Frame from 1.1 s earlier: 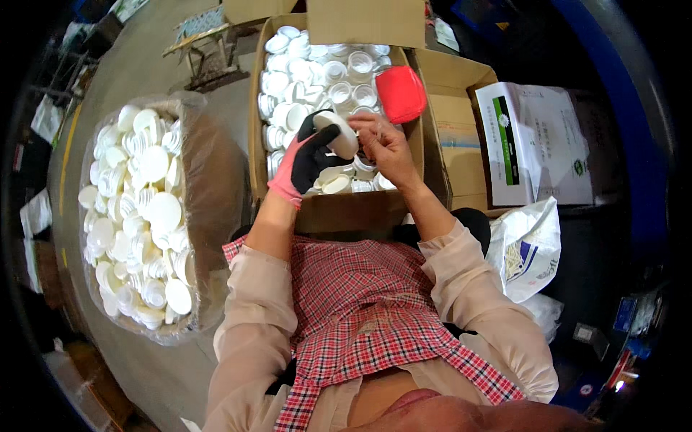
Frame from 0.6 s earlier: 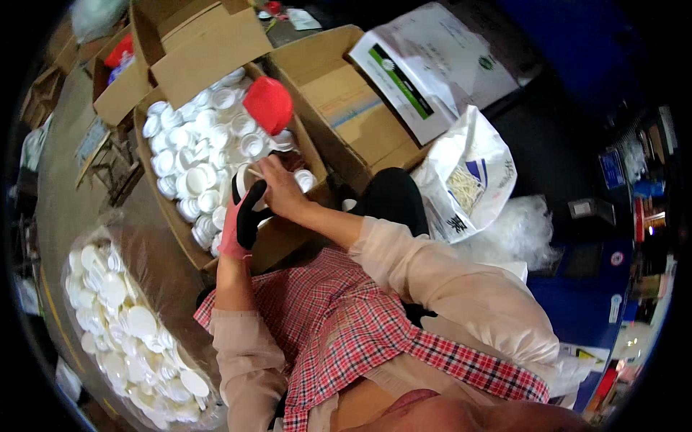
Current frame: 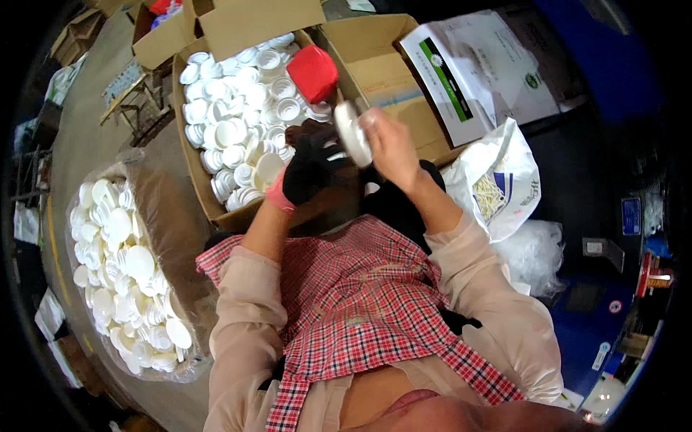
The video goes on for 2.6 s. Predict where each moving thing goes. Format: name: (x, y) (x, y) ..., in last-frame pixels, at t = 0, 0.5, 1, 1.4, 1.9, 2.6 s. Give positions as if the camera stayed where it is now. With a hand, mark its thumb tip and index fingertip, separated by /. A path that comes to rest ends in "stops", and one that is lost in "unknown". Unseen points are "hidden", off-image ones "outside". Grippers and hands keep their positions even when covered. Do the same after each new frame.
white plastic lid: (351, 134) (285, 144) (217, 142) (219, 144) (243, 140) (290, 104)
dark brown cloth: (306, 132) (306, 132) (255, 133) (219, 131) (206, 149) (326, 75)
thin white plastic strip: (409, 107) (500, 100) hidden hidden hidden hidden
left hand: (303, 142)/(329, 125) (286, 150)/(290, 134) (185, 142)/(210, 119) (234, 142)/(214, 126) (246, 133)/(237, 120) (275, 110)/(265, 93)
right hand: (375, 122)/(373, 123) (488, 120)/(482, 124) (333, 138)/(329, 128) (296, 124)/(299, 116) (270, 158)/(256, 144) (324, 100)/(318, 90)

